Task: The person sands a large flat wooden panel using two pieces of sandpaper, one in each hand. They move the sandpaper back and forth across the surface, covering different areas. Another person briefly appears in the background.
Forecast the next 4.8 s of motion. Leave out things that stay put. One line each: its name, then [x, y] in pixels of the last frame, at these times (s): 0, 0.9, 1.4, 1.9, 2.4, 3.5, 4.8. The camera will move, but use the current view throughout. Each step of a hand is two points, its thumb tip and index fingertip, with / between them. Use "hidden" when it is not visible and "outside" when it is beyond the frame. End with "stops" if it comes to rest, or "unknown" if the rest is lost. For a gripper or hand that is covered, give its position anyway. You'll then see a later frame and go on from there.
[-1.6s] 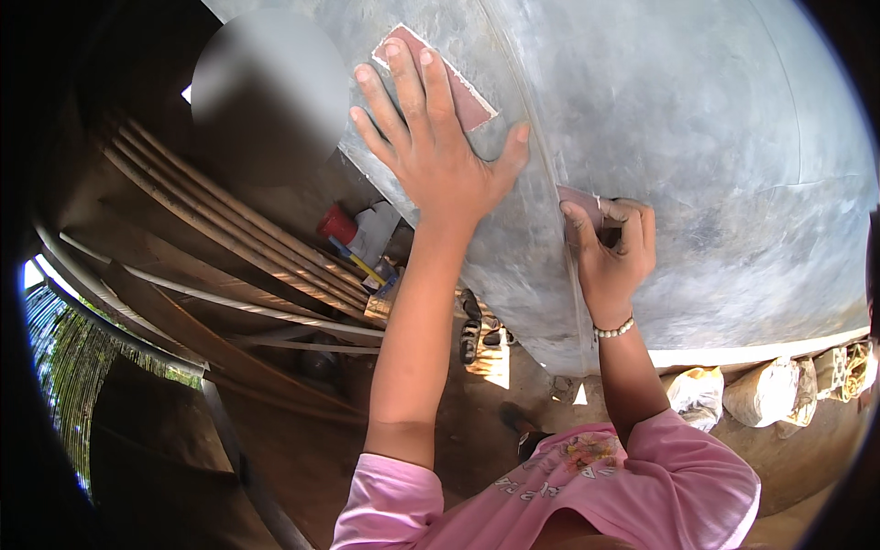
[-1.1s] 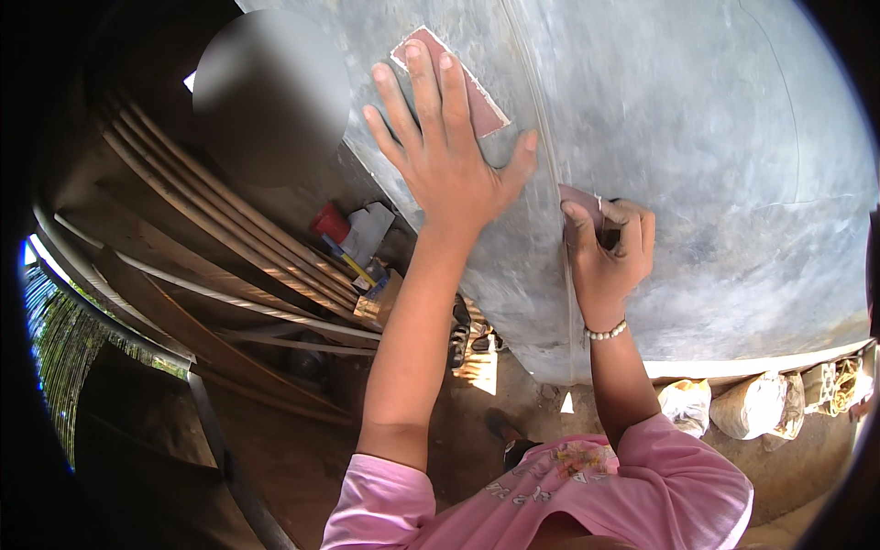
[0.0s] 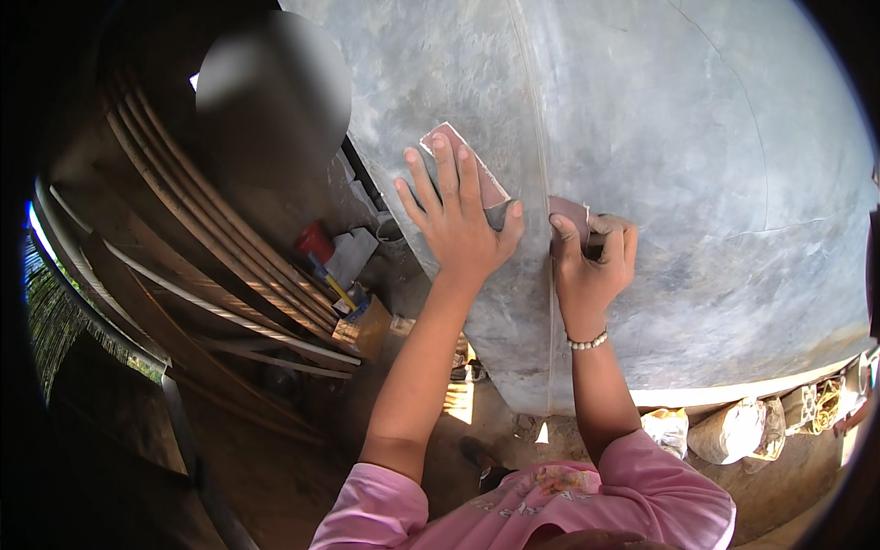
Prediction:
reddish-brown sandpaper piece: [465, 166] [467, 177] [464, 175] [467, 178] [469, 180] [467, 182] [462, 188]
reddish-brown sandpaper piece: [569, 221] [572, 260] [574, 236] [576, 220] [581, 237] [574, 233] [576, 228]
left hand: [516, 199]/[459, 145] [515, 208]/[463, 154] [514, 207]/[464, 155] [514, 210]/[465, 157] [517, 211]/[469, 159] [513, 213]/[461, 162] [507, 217]/[457, 168]
right hand: [557, 220]/[585, 225] [556, 256]/[583, 261] [554, 239]/[585, 251] [559, 220]/[593, 221] [572, 260]/[567, 230] [562, 250]/[574, 220] [560, 238]/[578, 221]

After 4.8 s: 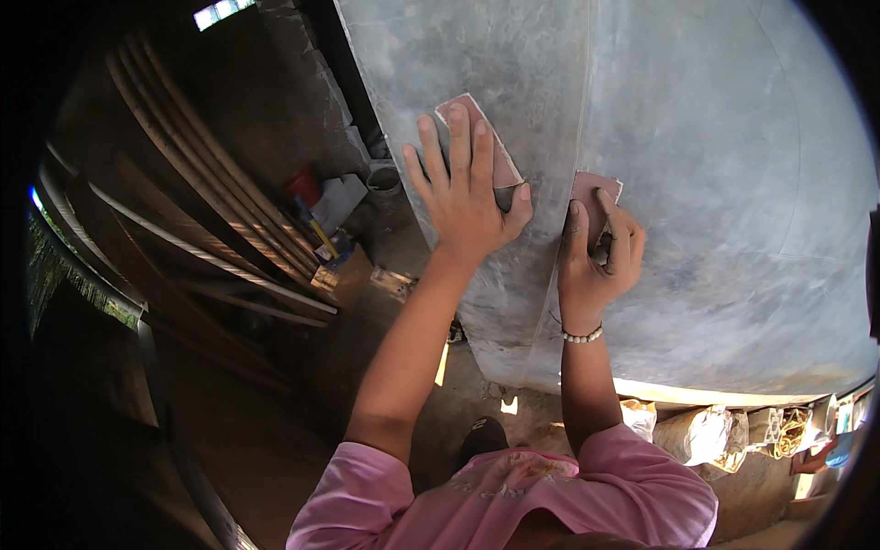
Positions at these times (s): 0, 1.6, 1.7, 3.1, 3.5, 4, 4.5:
reddish-brown sandpaper piece: [480, 142] [428, 91] [429, 93] [424, 48] hidden hidden hidden
reddish-brown sandpaper piece: [594, 206] [630, 110] [592, 98] [785, 205] hidden hidden hidden
left hand: [524, 181]/[479, 118] [488, 139]/[427, 66] [487, 138]/[426, 65] [476, 104]/[430, 25] unknown
right hand: [575, 213]/[597, 199] [620, 165]/[640, 128] [569, 134]/[574, 82] [721, 211]/[782, 199] unknown

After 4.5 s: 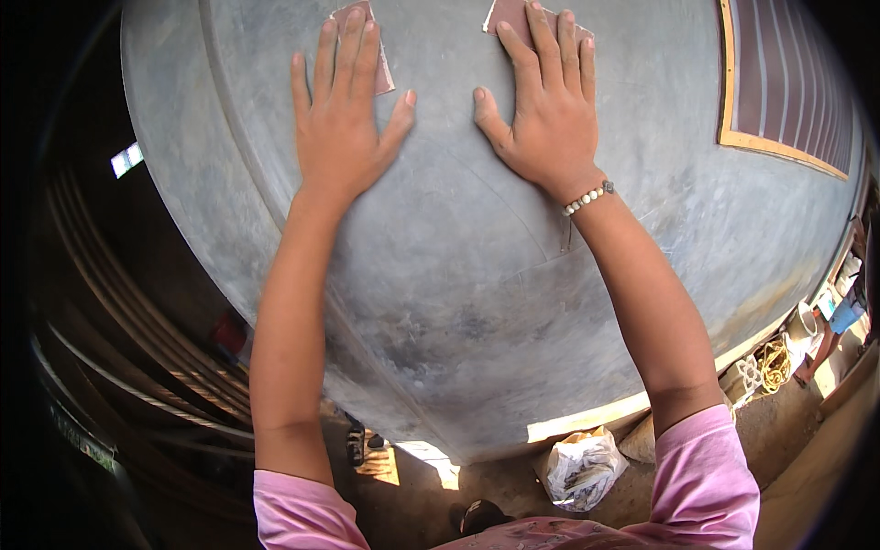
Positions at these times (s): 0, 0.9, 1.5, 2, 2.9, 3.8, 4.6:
reddish-brown sandpaper piece: [362, 49] [397, 112] [470, 197] [327, 51] [327, 54] stops
reddish-brown sandpaper piece: [536, 23] [545, 39] [545, 41] [545, 40] [545, 46] [549, 55] [551, 70]
left hand: [407, 91]/[382, 19] [439, 161]/[410, 90] [484, 242]/[482, 178] [359, 84]/[319, 24] [359, 88]/[320, 32] stops
right hand: [486, 94]/[511, 19] [488, 88]/[510, 48] [508, 90]/[522, 42] [516, 84]/[512, 50] [512, 91]/[517, 59] [518, 111]/[521, 66] [515, 132]/[524, 79]

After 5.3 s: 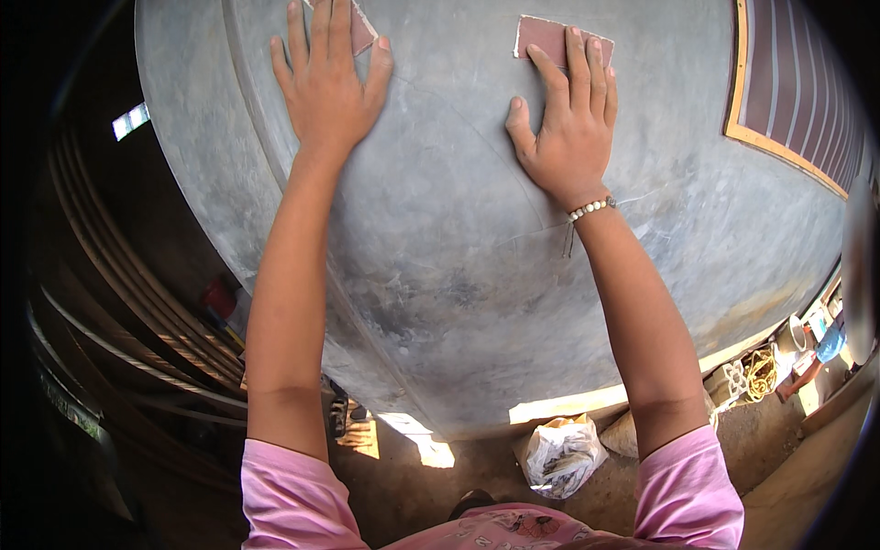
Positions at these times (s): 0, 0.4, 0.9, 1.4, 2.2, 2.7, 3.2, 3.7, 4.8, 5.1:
reddish-brown sandpaper piece: [341, 16] [342, 15] [342, 16] [345, 19] [350, 25] [358, 30] [351, 22] [353, 18] [366, 15] [366, 20]
reddish-brown sandpaper piece: [564, 44] [564, 44] [563, 46] [570, 63] [561, 255] [519, 281] [549, 89] [498, 80] [585, 88] [627, 89]
right hand: [522, 98]/[534, 49] [520, 98]/[532, 51] [520, 101]/[531, 51] [523, 119]/[542, 66] [519, 291]/[536, 255] [479, 313]/[499, 275] [506, 146]/[523, 85] [475, 138]/[488, 69] [535, 138]/[575, 77] [555, 136]/[608, 86]

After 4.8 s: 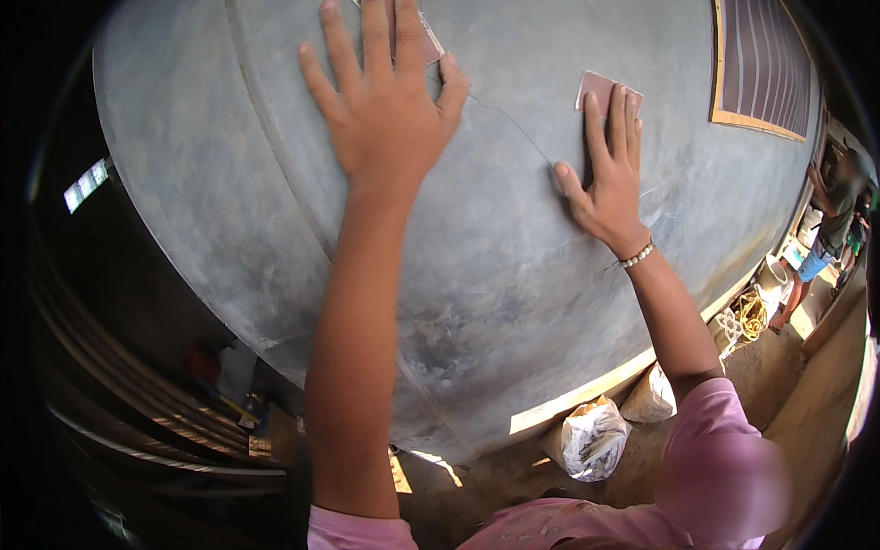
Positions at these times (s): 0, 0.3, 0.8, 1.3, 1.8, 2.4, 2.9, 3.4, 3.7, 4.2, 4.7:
reddish-brown sandpaper piece: [403, 19] [407, 25] [393, 22] [458, 44] [449, 41] [467, 52] [464, 54] [467, 50] stops
reddish-brown sandpaper piece: [609, 98] [646, 97] [580, 101] [616, 94] [609, 103] [589, 94] [599, 70] [587, 57] [574, 25] [590, 17] [596, 37]
left hand: [428, 59]/outside [430, 56]/outside [437, 60]/outside [456, 94]/[484, 34] [449, 79]/[476, 21] [458, 89]/[493, 34] [459, 93]/[469, 17] [472, 94]/[479, 15] [475, 89]/[494, 18] [470, 91]/[490, 21] [463, 80]/[493, 19]
right hand: [565, 147]/[599, 87] [584, 143]/[626, 93] [539, 154]/[575, 90] [545, 147]/[599, 93] [539, 163]/[585, 102] [532, 144]/[561, 75] [538, 114]/[576, 40] [523, 117]/[558, 43] [514, 91]/[547, 25] [530, 71]/[564, 10] [527, 90]/[570, 26]

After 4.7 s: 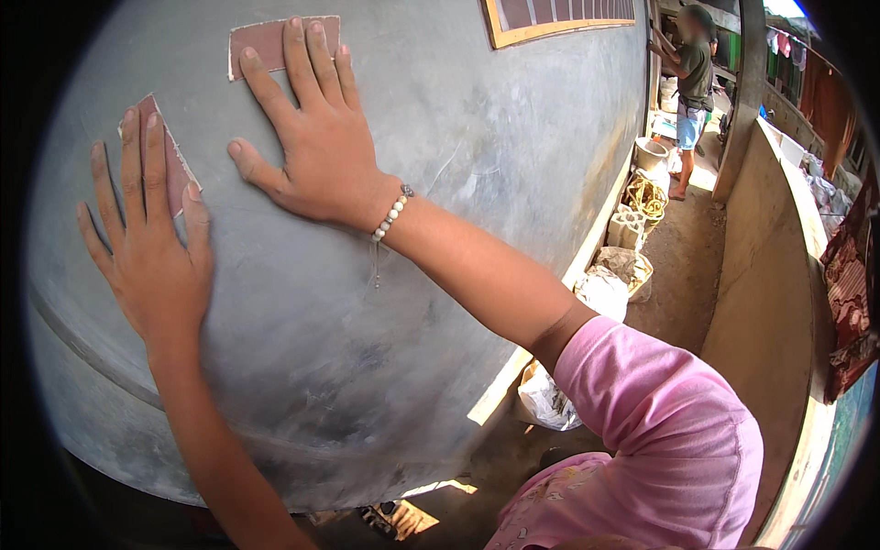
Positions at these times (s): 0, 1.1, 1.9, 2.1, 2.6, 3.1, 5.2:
reddish-brown sandpaper piece: [159, 157] hidden [155, 163] [156, 164] [155, 166] [150, 170] [222, 239]
reddish-brown sandpaper piece: [285, 45] [367, 96] [360, 100] [358, 101] [269, 95] [253, 112] [449, 298]
right hand: [237, 156]/[249, 56] [323, 181]/[336, 94] unknown

